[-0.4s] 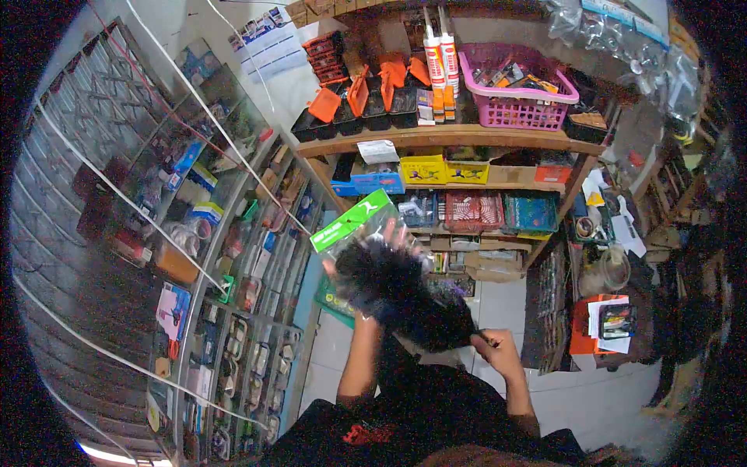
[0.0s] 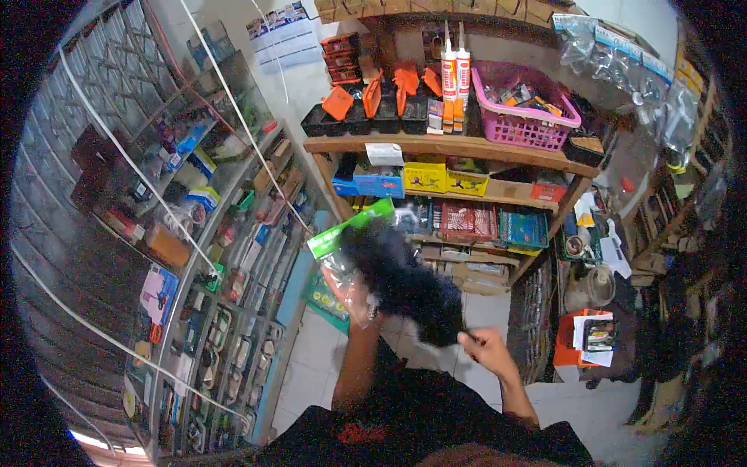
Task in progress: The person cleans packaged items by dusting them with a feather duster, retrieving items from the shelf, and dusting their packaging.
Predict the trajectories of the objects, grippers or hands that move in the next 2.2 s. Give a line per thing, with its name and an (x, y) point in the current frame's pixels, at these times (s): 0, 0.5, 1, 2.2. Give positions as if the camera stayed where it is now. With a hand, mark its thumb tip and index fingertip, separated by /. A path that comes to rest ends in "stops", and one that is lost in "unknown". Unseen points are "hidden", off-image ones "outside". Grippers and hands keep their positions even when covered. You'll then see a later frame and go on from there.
black feather duster: (405, 286) (404, 289) (398, 278) (426, 306)
clear plastic packet with green header: (354, 255) (344, 249) (324, 258) (379, 265)
left hand: (333, 261)/(366, 231) (332, 251)/(351, 225) (296, 272)/(316, 243) (350, 274)/(386, 248)
right hand: (461, 337)/(464, 347) (445, 346)/(454, 362) (434, 341)/(443, 357) (478, 351)/(482, 363)

